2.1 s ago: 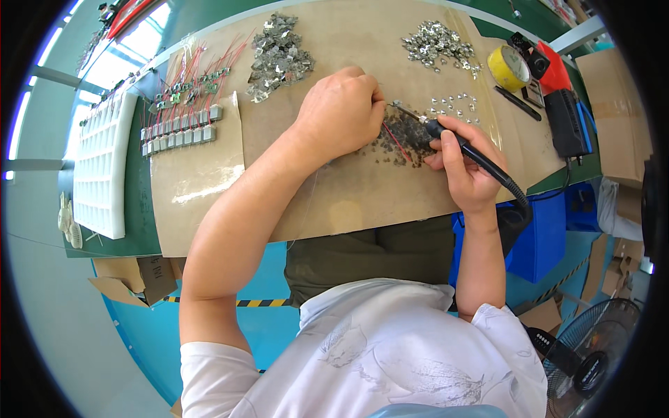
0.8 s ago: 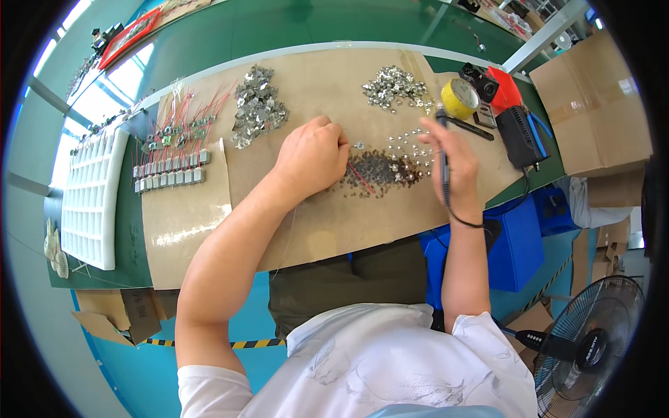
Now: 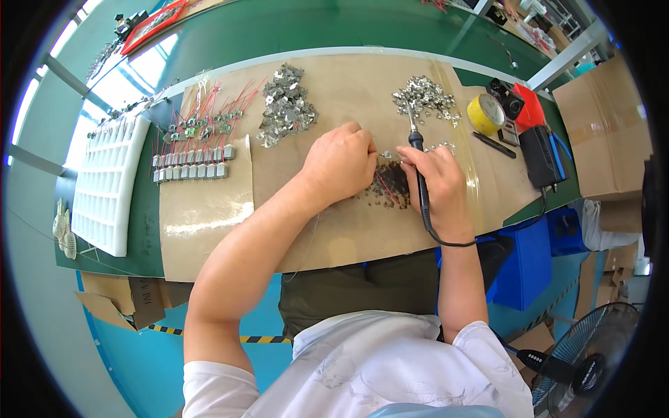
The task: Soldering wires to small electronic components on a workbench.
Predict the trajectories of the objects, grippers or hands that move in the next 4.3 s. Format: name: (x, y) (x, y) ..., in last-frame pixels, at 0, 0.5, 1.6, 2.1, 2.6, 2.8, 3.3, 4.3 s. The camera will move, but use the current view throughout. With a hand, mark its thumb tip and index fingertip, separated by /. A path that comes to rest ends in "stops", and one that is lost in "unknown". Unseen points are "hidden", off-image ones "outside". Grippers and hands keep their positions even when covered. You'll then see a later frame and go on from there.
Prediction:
black soldering iron: (419, 165) (417, 168) (462, 187) (450, 193) stops
small motor with red wires and circuit board: (385, 187) (382, 185) (371, 155) hidden hidden hidden hidden hidden
left hand: (370, 154)/(365, 152) (368, 155)/(363, 152) (379, 148)/(377, 144) (377, 159)/(375, 155) (379, 159)/(376, 157) (379, 157)/(375, 155) (381, 159)/(377, 155) (385, 160)/(381, 157)
right hand: (409, 165)/(402, 150) (409, 165)/(402, 149) (450, 181)/(451, 167) (440, 186)/(439, 177) stops

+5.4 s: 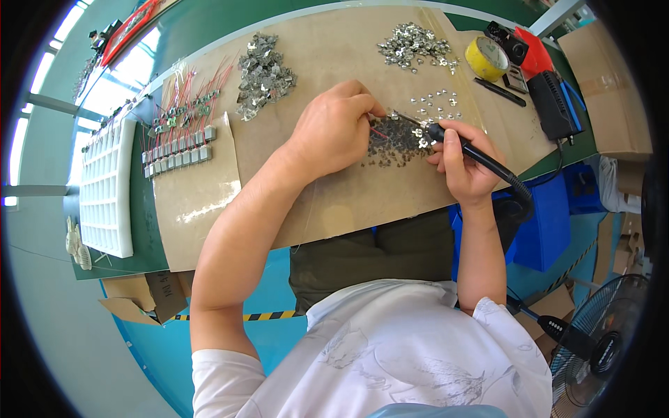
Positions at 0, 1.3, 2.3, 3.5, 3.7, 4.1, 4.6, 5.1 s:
black soldering iron: (456, 142) (450, 143) (446, 144) (404, 36) (325, 41) (327, 41) (353, 36) (358, 38)
thin solder wire: (316, 204) (310, 214) (309, 218) hidden hidden hidden hidden hidden
left hand: (360, 113)/(377, 111) (376, 118)/(374, 114) (374, 119)/(371, 117) (381, 125)/(378, 121) stops
right hand: (445, 133)/(442, 123) (438, 133)/(435, 126) (436, 135)/(434, 128) (375, 33)/(356, 25) (303, 77)/(293, 47) (315, 65)/(300, 50) (342, 57)/(325, 44) (344, 60)/(330, 44)

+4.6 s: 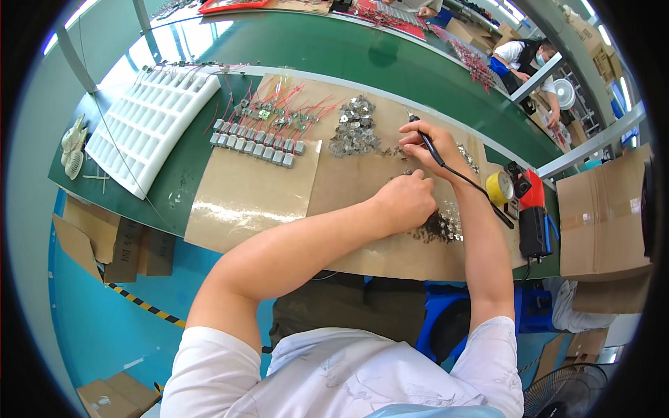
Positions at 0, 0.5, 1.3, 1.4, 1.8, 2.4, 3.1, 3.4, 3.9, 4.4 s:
black soldering iron: (424, 137) (427, 140) (453, 172) (453, 173) (440, 174) (469, 168) (467, 171) (452, 176) (438, 181) (440, 182)
thin solder wire: hidden hidden (351, 226) (347, 224) (341, 220) (337, 217) (333, 214) hidden hidden hidden
small motor with red wires and circuit board: hidden hidden (404, 214) (406, 215) (428, 219) (448, 183) (477, 98) stops
small motor with red wires and circuit board: hidden hidden hidden hidden hidden hidden hidden (227, 141) (211, 137) (212, 136)
left hand: (417, 211)/(415, 207) (416, 210)/(414, 207) (405, 170)/(408, 166) (403, 169)/(405, 164) (401, 166)/(387, 162) (393, 148)/(378, 147) (378, 156)/(371, 152) (380, 186)/(418, 150) (209, 134)/(200, 130) (209, 134)/(195, 131)
right hand: (409, 148)/(402, 131) (409, 151)/(406, 134) (443, 170)/(440, 159) (443, 173)/(441, 161) (428, 178)/(430, 164) (451, 163)/(461, 149) (451, 165)/(459, 152) (436, 177)/(439, 162) (425, 186)/(425, 172) (427, 187)/(427, 171)

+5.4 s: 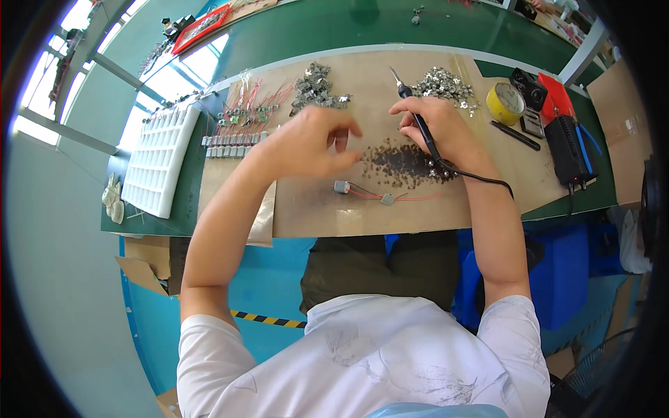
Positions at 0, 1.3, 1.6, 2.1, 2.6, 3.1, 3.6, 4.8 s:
black soldering iron: (418, 118) (454, 160) (452, 166) (448, 165) (448, 165) (448, 164) (450, 165) (428, 181)
thin solder wire: hidden (337, 192) (338, 192) (338, 193) (339, 194) (340, 196) (342, 195) (332, 175)
left hand: (353, 155)/(353, 140) (384, 131)/(380, 128) (385, 135)/(383, 131) (384, 137)/(382, 133) (385, 138)/(383, 133) (387, 138)/(385, 133) (388, 138)/(386, 131) (368, 124)/(386, 125)
right hand: (407, 128)/(398, 112) (441, 159)/(446, 138) (443, 159)/(441, 149) (438, 158)/(437, 147) (438, 157)/(437, 147) (439, 157)/(438, 147) (440, 157)/(438, 148) (407, 194)/(402, 170)

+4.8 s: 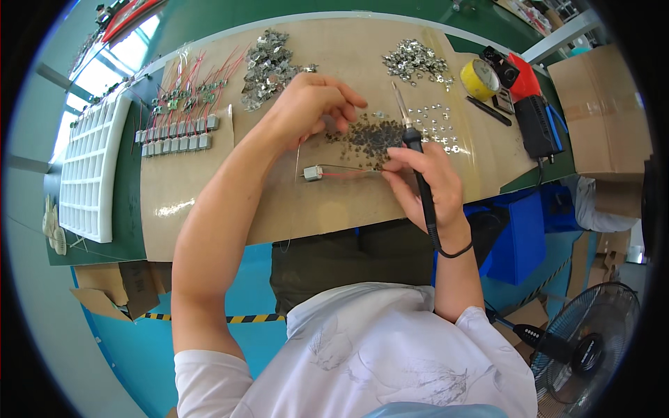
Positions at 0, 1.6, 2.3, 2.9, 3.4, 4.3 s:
black soldering iron: (418, 162) (435, 133) (429, 144) (430, 143) (430, 143) (447, 145)
thin solder wire: (298, 160) (298, 188) (294, 193) (294, 193) (295, 194) (295, 199)
small motor with red wires and circuit board: (334, 172) (362, 156) stops
left hand: (341, 98)/(359, 99) (357, 114)/(350, 109) (362, 110)/(355, 108) stops
right hand: (391, 176)/(392, 151) (416, 138)/(422, 111) (416, 138)/(415, 126) (419, 137)/(416, 123) (418, 137)/(416, 122) (427, 140)/(432, 119)

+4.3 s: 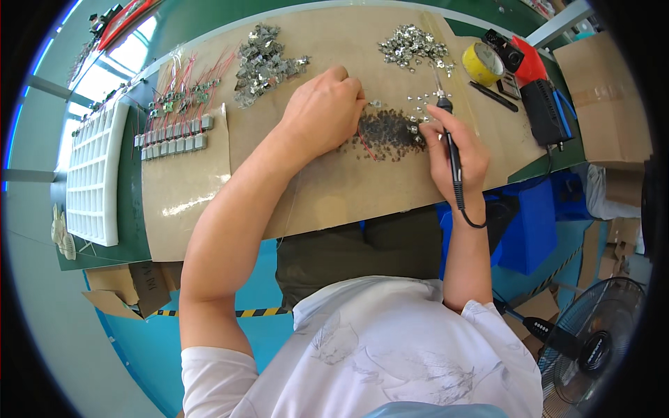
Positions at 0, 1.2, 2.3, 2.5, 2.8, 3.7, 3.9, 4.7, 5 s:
black soldering iron: (450, 133) (421, 125) (464, 134) (464, 139) (456, 147) (448, 149) stops
thin solder wire: (295, 193) (295, 196) (309, 194) (315, 191) (313, 192) (314, 193) (315, 193) (318, 189) (319, 188)
small motor with red wires and circuit board: (367, 144) (368, 144) (359, 99) (366, 108) hidden hidden hidden hidden hidden
left hand: (360, 102)/(354, 98) (361, 101)/(355, 97) (369, 98)/(362, 93) (376, 101)/(371, 94) (372, 113)/(368, 106) (371, 118)/(367, 112) stops
right hand: (428, 128)/(432, 106) (406, 122)/(402, 98) (447, 130)/(451, 109) (450, 129)/(451, 115) (443, 135)/(442, 126) (436, 139)/(435, 131) stops

